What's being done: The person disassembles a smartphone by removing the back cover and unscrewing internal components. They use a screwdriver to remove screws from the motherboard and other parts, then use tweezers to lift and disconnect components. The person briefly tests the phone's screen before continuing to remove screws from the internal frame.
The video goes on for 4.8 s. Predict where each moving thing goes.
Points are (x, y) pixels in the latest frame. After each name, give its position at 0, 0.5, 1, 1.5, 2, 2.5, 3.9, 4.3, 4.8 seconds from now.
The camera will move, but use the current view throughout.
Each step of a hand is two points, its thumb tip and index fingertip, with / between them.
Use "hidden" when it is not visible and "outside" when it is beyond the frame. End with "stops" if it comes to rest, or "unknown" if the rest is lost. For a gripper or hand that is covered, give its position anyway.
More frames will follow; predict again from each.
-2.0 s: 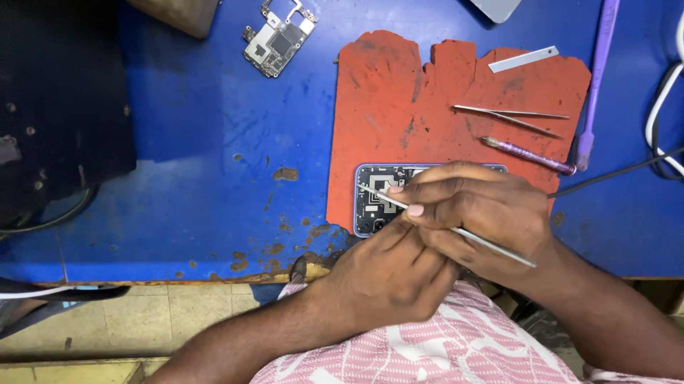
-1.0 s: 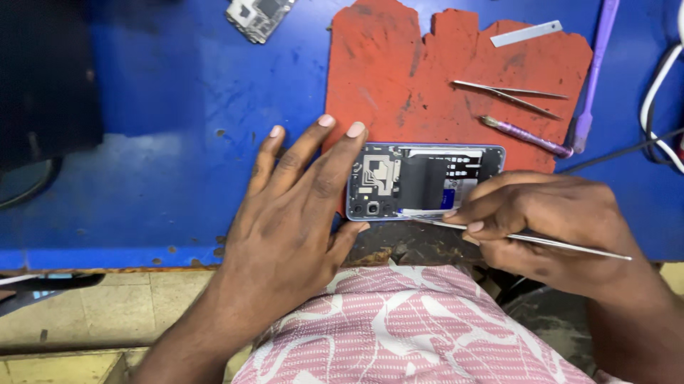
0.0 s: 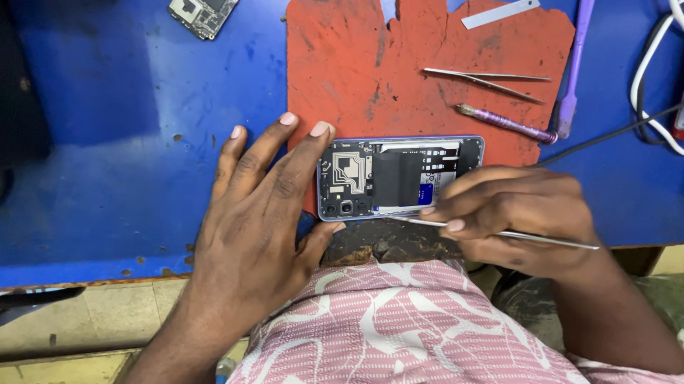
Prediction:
long metal tweezers: (492, 231) (500, 228) (496, 44) (515, 26) stops
red glue bottle with needle tip: hidden outside outside outside (637, 127) (575, 187) (530, 174) (510, 158) (488, 164)
left hand: (336, 229)/(318, 132) (336, 221)/(326, 127) (338, 221)/(318, 125) (340, 218)/(330, 119) (340, 219)/(330, 118) (331, 224)/(307, 130) (331, 224)/(313, 130) (335, 223)/(315, 125) (330, 226)/(309, 133)
right hand: (456, 247)/(471, 231) (469, 230)/(473, 219) (579, 53)/(580, 33) (664, 71)/outside outside (533, 193)/(568, 146) (506, 190)/(535, 143) (494, 174)/(506, 127) (489, 193)/(483, 159)

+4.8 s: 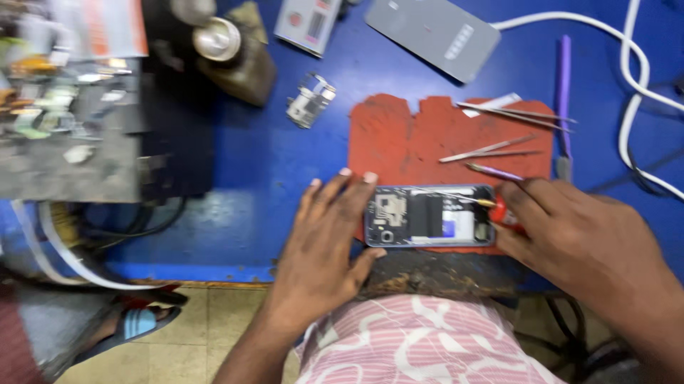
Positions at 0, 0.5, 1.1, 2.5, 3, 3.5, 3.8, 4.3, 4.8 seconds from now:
opened smartphone without back cover: (430, 217) (432, 215) (435, 215) (434, 216) (436, 217) (438, 218) (456, 222) (468, 229) (467, 232)
red glue bottle with needle tip: (510, 212) (501, 213) (523, 211) (595, 240) (567, 231) (572, 270) (556, 282) (551, 280) (546, 272)
right hand: (513, 236)/(505, 208) (498, 233)/(498, 195) (510, 233)/(522, 191) (568, 260)/(592, 209) (544, 249)/(566, 203) (545, 277)/(577, 237) (535, 285)/(567, 255) (528, 281)/(562, 259) (523, 275)/(561, 251)

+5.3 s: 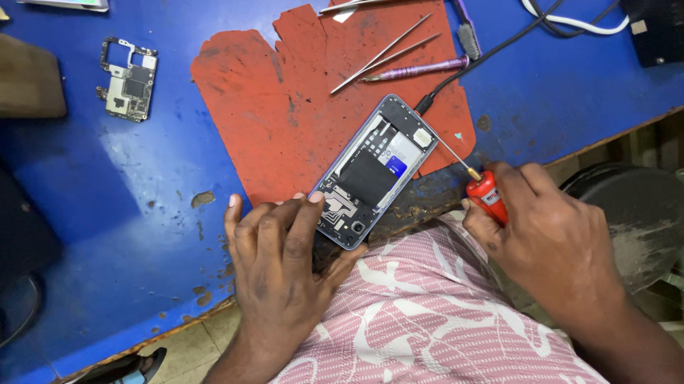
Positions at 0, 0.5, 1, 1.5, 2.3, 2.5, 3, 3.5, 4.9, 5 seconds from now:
opened smartphone without back cover: (373, 172) (372, 169) (348, 168) (343, 168) (346, 168) (345, 170) (339, 174) (331, 179) (322, 188) (322, 189)
red glue bottle with needle tip: (491, 198) (501, 210) (535, 162) (510, 164) (494, 167) (488, 168) (462, 179) (443, 187) (386, 216) (382, 220)
left hand: (361, 252)/(312, 195) (361, 249)/(310, 193) (309, 238)/(271, 166) (303, 231)/(259, 162) (306, 232)/(263, 159) (304, 233)/(259, 160) (298, 237)/(249, 165) (297, 239)/(241, 168) (290, 242)/(235, 176) (292, 241)/(235, 176)
right hand: (468, 208)/(499, 168) (488, 217)/(512, 179) (515, 184)/(514, 137) (505, 176)/(494, 140) (494, 175)/(481, 144) (490, 180)/(477, 145) (464, 198)/(453, 155) (443, 214)/(432, 160) (397, 236)/(376, 189) (391, 241)/(372, 193)

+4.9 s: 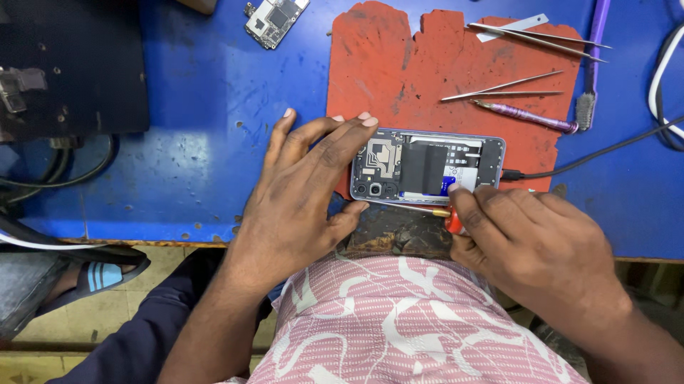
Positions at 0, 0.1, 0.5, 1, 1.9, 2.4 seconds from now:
red glue bottle with needle tip: (457, 221) (454, 223) (443, 251) (434, 257) (486, 163) (489, 162)
left hand: (362, 208)/(368, 123) (364, 208)/(368, 123) (367, 212)/(371, 122) (365, 212)/(369, 128) (370, 210)/(363, 112) (372, 206)/(362, 109)
right hand: (457, 244)/(462, 193) (452, 246)/(459, 194) (433, 270)/(447, 214) (416, 272)/(440, 224) (468, 184)/(472, 124) (472, 186)/(480, 126)

